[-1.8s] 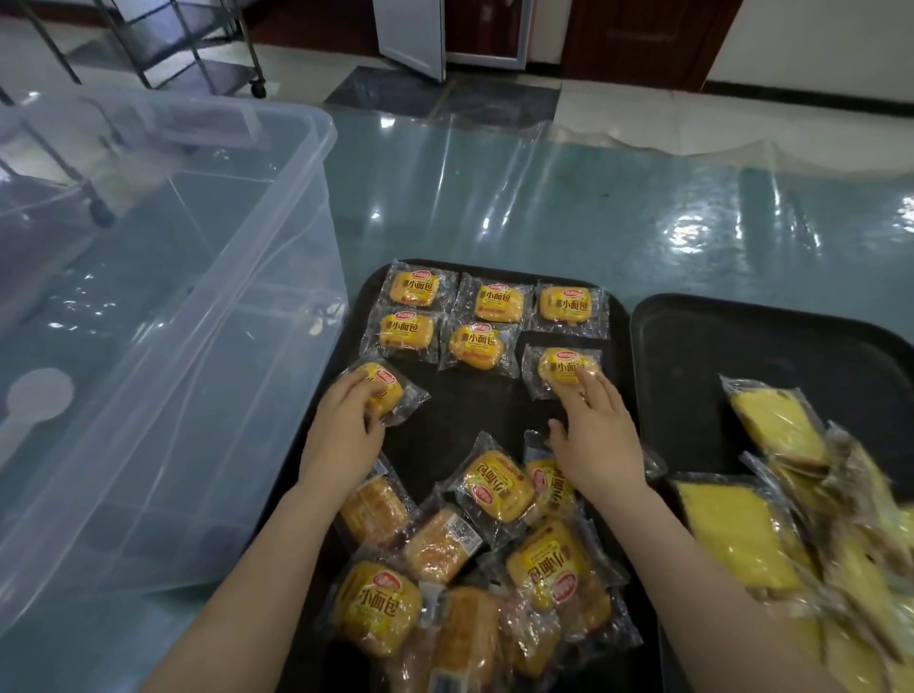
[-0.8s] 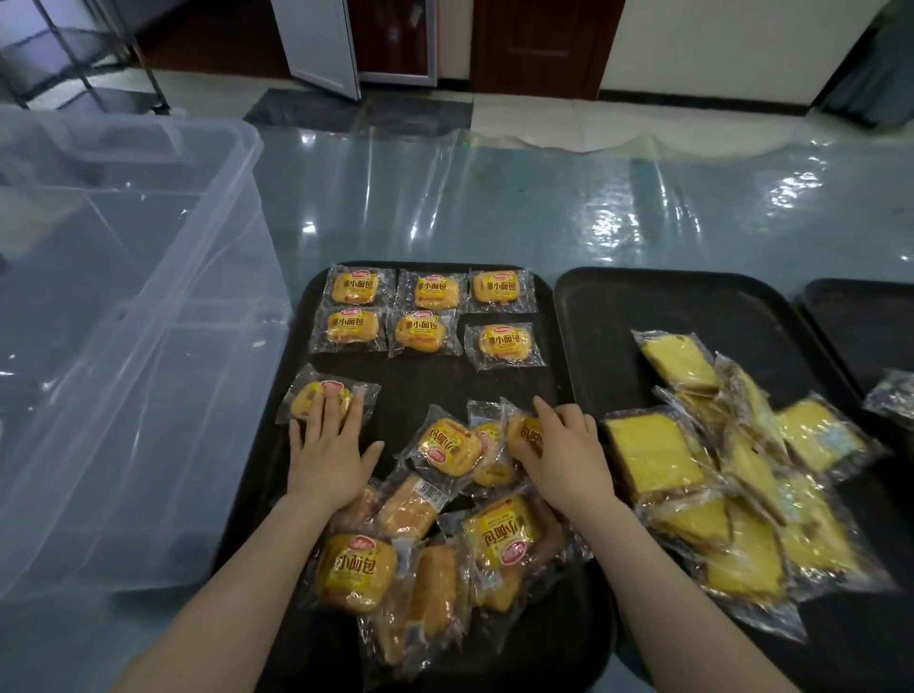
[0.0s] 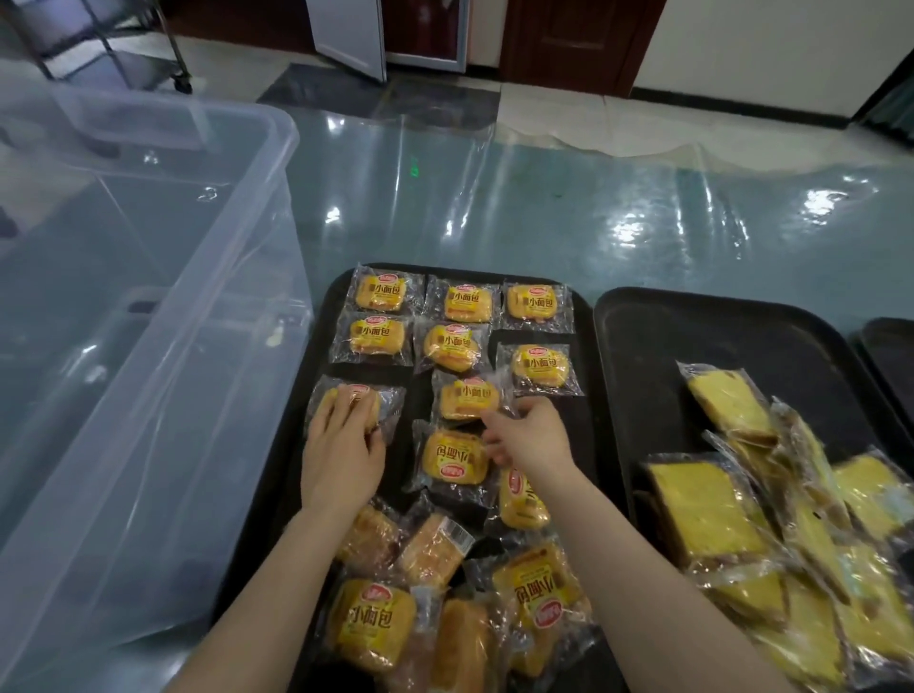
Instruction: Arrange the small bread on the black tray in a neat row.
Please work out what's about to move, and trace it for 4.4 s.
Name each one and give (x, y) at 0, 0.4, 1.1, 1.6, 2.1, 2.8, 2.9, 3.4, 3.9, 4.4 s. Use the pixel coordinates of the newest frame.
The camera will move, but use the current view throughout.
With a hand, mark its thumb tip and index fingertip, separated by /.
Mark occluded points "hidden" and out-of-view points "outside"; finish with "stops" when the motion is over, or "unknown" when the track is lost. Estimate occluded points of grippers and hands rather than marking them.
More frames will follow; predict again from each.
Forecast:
small wrapped bread: (540, 367) (540, 367) (540, 367) (539, 353) (541, 359) (541, 359) (541, 359) (541, 359) (542, 354) (554, 350)
small wrapped bread: (523, 497) (523, 497) (523, 497) (523, 497) (530, 496) (542, 503) (555, 495) (550, 414) (547, 401) (541, 400)
small wrapped bread: (454, 459) (454, 459) (454, 459) (454, 459) (449, 460) (418, 479) (418, 479) (419, 475) (447, 454) (449, 458)
left hand: (381, 425)/(370, 382) (393, 426)/(378, 380) (408, 429)/(418, 373) (468, 435)/(478, 383) (485, 501)/(482, 443) (448, 528)/(448, 470) (447, 528)/(448, 469) (456, 518)/(450, 457) (481, 485)/(488, 428) (488, 466)/(481, 407)
right hand: (485, 410)/(511, 403) (466, 410)/(464, 358) (429, 447)/(439, 385) (518, 397)/(528, 363) (513, 520)/(518, 470) (532, 533)/(518, 480) (531, 528)/(534, 466) (521, 448)/(536, 386) (533, 400)/(529, 353) (534, 386)/(530, 354)

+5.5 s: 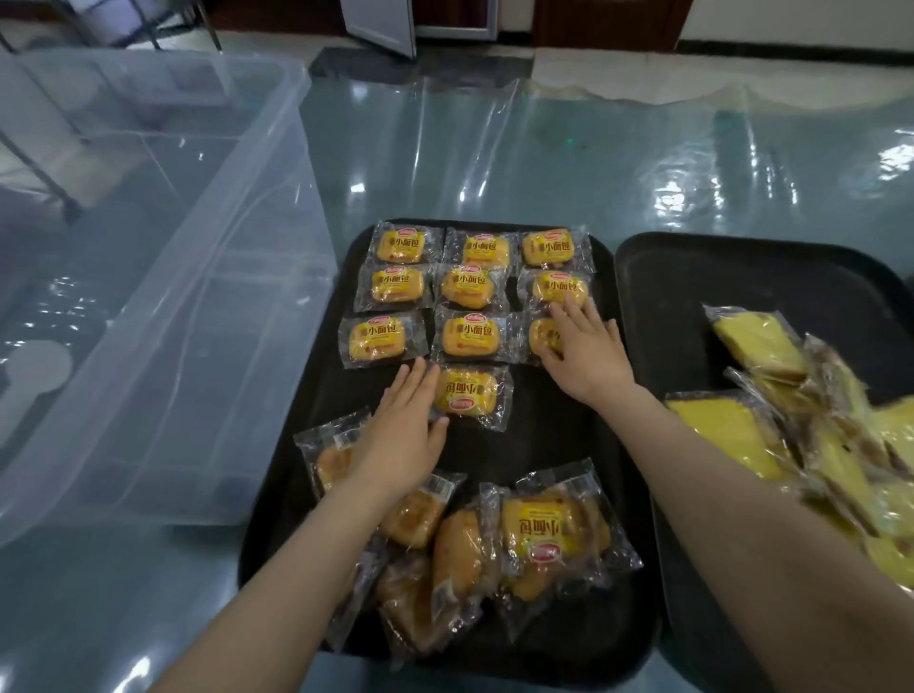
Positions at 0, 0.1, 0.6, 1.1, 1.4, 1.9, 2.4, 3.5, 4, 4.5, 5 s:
small wrapped bread: (541, 530) (541, 530) (543, 525) (581, 415) (572, 426) (572, 416) (561, 419) (565, 403) stops
small wrapped bread: (340, 459) (340, 459) (343, 471) (342, 466) (346, 453) (349, 403) (371, 409) (367, 389) stops
small wrapped bread: (417, 513) (417, 513) (417, 513) (417, 513) (417, 513) (417, 513) (417, 513) (422, 495) (418, 481) (363, 468) (377, 470)
small wrapped bread: (584, 520) (584, 520) (584, 520) (584, 520) (584, 520) (584, 520) (584, 520) (566, 517) (563, 511) (555, 489) (559, 488)
left hand: (444, 412)/(432, 353) (446, 421)/(435, 363) (380, 489)/(370, 429) (355, 480)/(355, 431) (363, 482)/(355, 420) (342, 402)/(338, 405) (359, 427)/(349, 380) (393, 486)/(403, 443) (424, 509)/(417, 442) (309, 456)/(356, 465) (352, 450)/(360, 448)
right hand: (541, 342)/(555, 299) (548, 356)/(561, 310) (528, 563)/(531, 485) (563, 414)/(625, 388) (582, 470)/(548, 437) (570, 432)/(573, 389) (569, 444)/(540, 403) (566, 484)/(564, 451) (583, 552)/(560, 484) (571, 508)/(573, 482) (586, 458)/(580, 450)

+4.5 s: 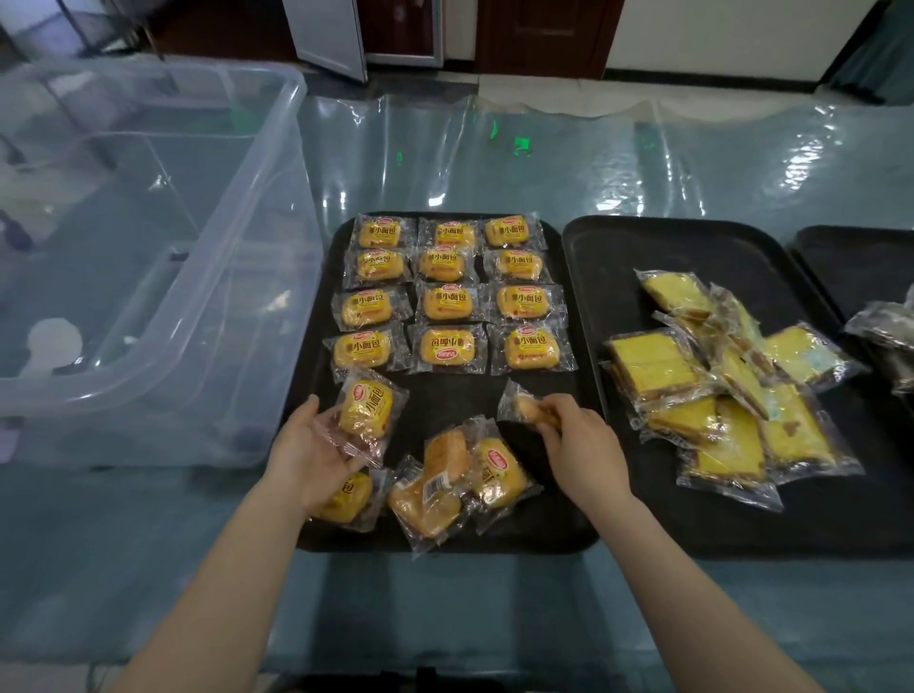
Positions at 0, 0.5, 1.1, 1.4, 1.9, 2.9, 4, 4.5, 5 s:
small wrapped bread: (446, 463) (446, 463) (446, 463) (446, 463) (446, 463) (442, 458) (436, 403) stops
left hand: (322, 397)/(361, 405) (358, 390)/(364, 391) (353, 360)/(356, 364) (353, 363)/(352, 364) (366, 402)/(348, 359) (366, 474)/(336, 415) (381, 487)/(316, 425) (391, 465)/(355, 399) (398, 453)/(373, 395)
right hand: (542, 421)/(542, 402) (551, 380)/(546, 375) (530, 383)/(537, 366) (550, 388)/(564, 383) (560, 426)/(571, 434) (449, 452)/(475, 410) (448, 448)/(435, 399) (446, 413)/(436, 382) (444, 438)/(436, 398)

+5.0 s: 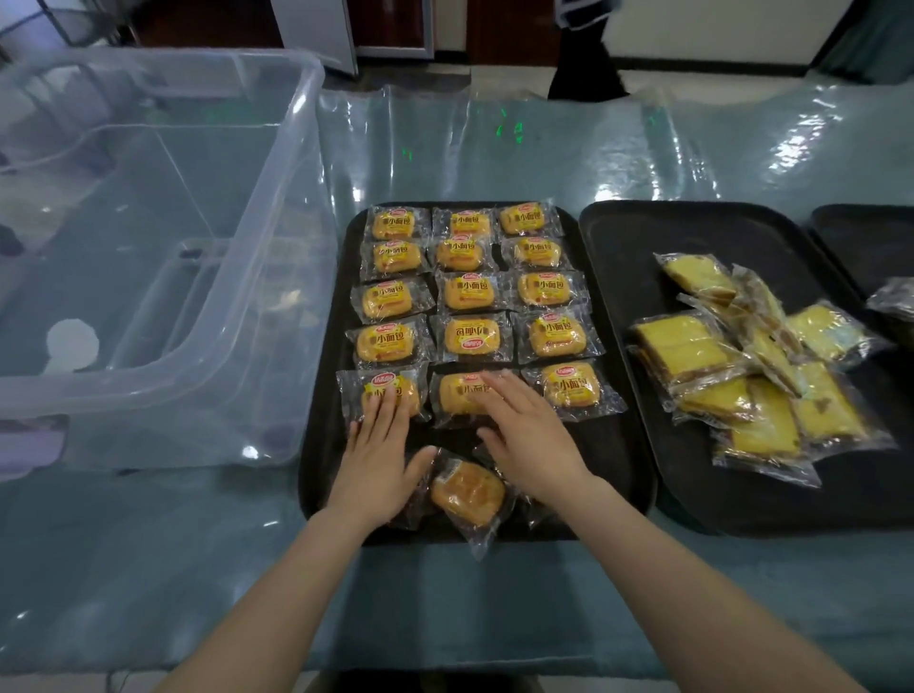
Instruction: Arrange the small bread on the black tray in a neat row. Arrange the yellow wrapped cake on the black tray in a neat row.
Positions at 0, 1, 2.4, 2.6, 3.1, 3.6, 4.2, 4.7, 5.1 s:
small wrapped bread: (375, 481) (375, 481) (390, 488) (384, 491) (375, 500) (376, 544) hidden hidden hidden
small wrapped bread: (468, 492) (490, 455) (483, 473) (477, 471) (476, 491) (499, 524) hidden hidden hidden
yellow wrapped cake: (758, 302) (758, 302) (758, 302) (758, 302) (758, 302) (758, 302) (758, 302) (768, 312) (736, 318)
left hand: (432, 443)/(403, 386) (482, 444)/(482, 442) (387, 434)/(390, 421) (381, 453)/(385, 438) (416, 471)/(393, 414) (594, 256)/(572, 153) outside (758, 242)/(747, 205) (700, 281)/(669, 261)
right hand: (479, 426)/(468, 387) (593, 488)/(588, 444) (467, 458)/(461, 430) (471, 492)/(465, 454) (486, 479)/(495, 435) (672, 279)/(679, 233) outside (807, 292)/(790, 266) (765, 309)/(750, 281)

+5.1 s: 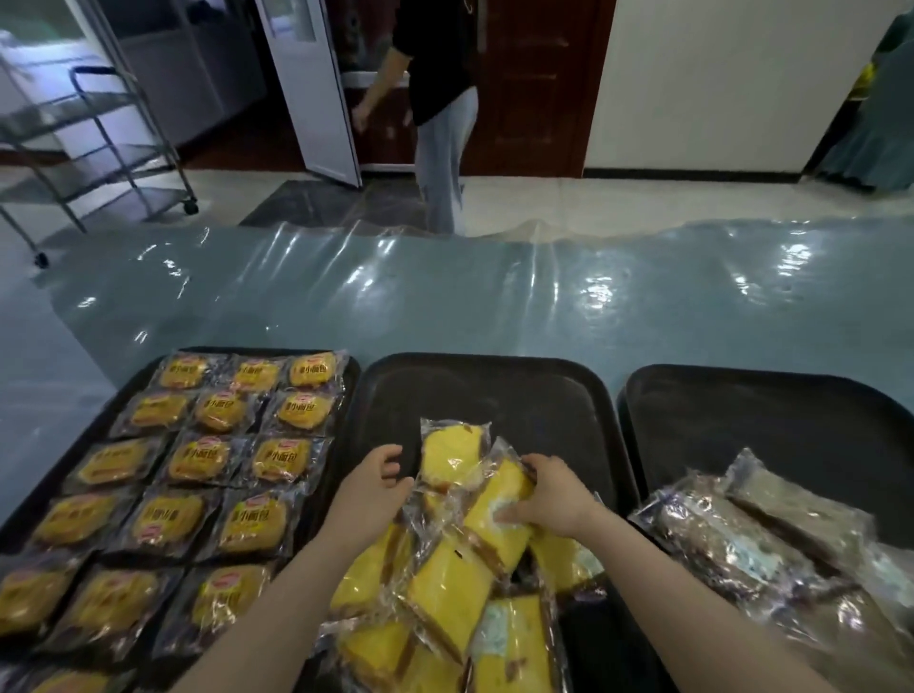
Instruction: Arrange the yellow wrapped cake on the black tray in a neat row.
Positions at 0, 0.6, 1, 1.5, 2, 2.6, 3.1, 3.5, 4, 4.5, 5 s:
yellow wrapped cake: (451, 453) (448, 433) (435, 413) (430, 399) (433, 385) stops
yellow wrapped cake: (500, 509) (551, 410) (550, 415) (527, 401) (534, 393) stops
yellow wrapped cake: (436, 510) (436, 510) (436, 510) (436, 510) (436, 510) (453, 471) (436, 442) (426, 447) stops
yellow wrapped cake: (567, 559) (567, 559) (567, 559) (567, 559) (567, 559) (567, 559) (567, 559) (567, 559) (560, 526) (554, 448) (553, 456)
left hand: (413, 475)/(400, 443) (422, 429)/(411, 410) (406, 392)/(399, 368) (463, 431)/(455, 390) (449, 426)/(448, 375) (430, 458)/(425, 436) (439, 457)/(428, 407) (438, 466)/(425, 419) (461, 476)/(446, 435) (449, 476)/(439, 434) (390, 525)/(380, 474)
right hand: (493, 514)/(516, 466) (545, 425)/(542, 401) (566, 447)/(553, 416) (521, 431)/(523, 401) (519, 434)/(529, 398) (485, 468)/(496, 451) (470, 445)/(469, 437) (512, 475)/(502, 453) (553, 558)/(558, 508) (526, 460)/(559, 429) (465, 558)/(484, 546)

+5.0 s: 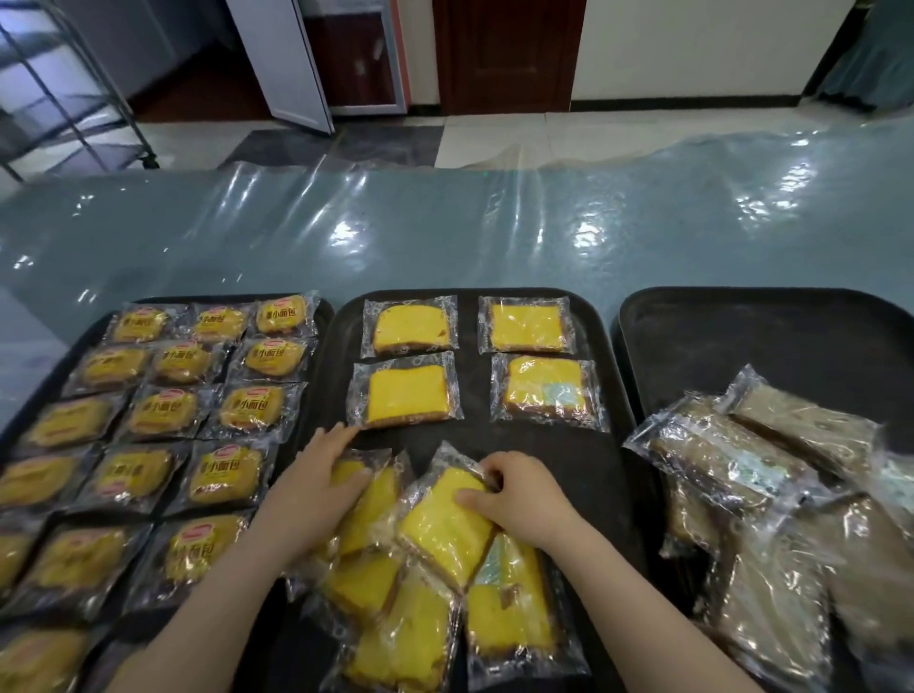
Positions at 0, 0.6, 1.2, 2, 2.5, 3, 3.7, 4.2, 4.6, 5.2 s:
yellow wrapped cake: (448, 523) (540, 457) (559, 469) (553, 467) (549, 460) stops
yellow wrapped cake: (337, 500) (394, 534) (396, 462) (412, 464) stops
yellow wrapped cake: (368, 509) (368, 509) (368, 509) (368, 509) (421, 564) (418, 582) (394, 544) (410, 547) (419, 546) (418, 547)
yellow wrapped cake: (508, 597) (508, 597) (508, 597) (508, 597) (523, 584) (556, 574) (569, 553) (539, 530) (539, 545) (530, 541)
left hand: (371, 465)/(358, 413) (437, 556)/(422, 473) (392, 444)/(364, 416) (431, 472)/(433, 437) (458, 601)/(438, 507) (457, 680)/(431, 530) (398, 568)/(402, 512) (451, 634)/(444, 534) (450, 563)/(444, 492) (455, 535)/(426, 459)
right hand: (453, 493)/(473, 480) (523, 496)/(527, 458) (541, 506)/(547, 476) (543, 507)/(542, 468) (509, 548)/(512, 502) (564, 647)/(551, 567) (603, 601)/(583, 573) (539, 553)/(562, 489) (536, 565)/(529, 509) (524, 500)/(536, 448)

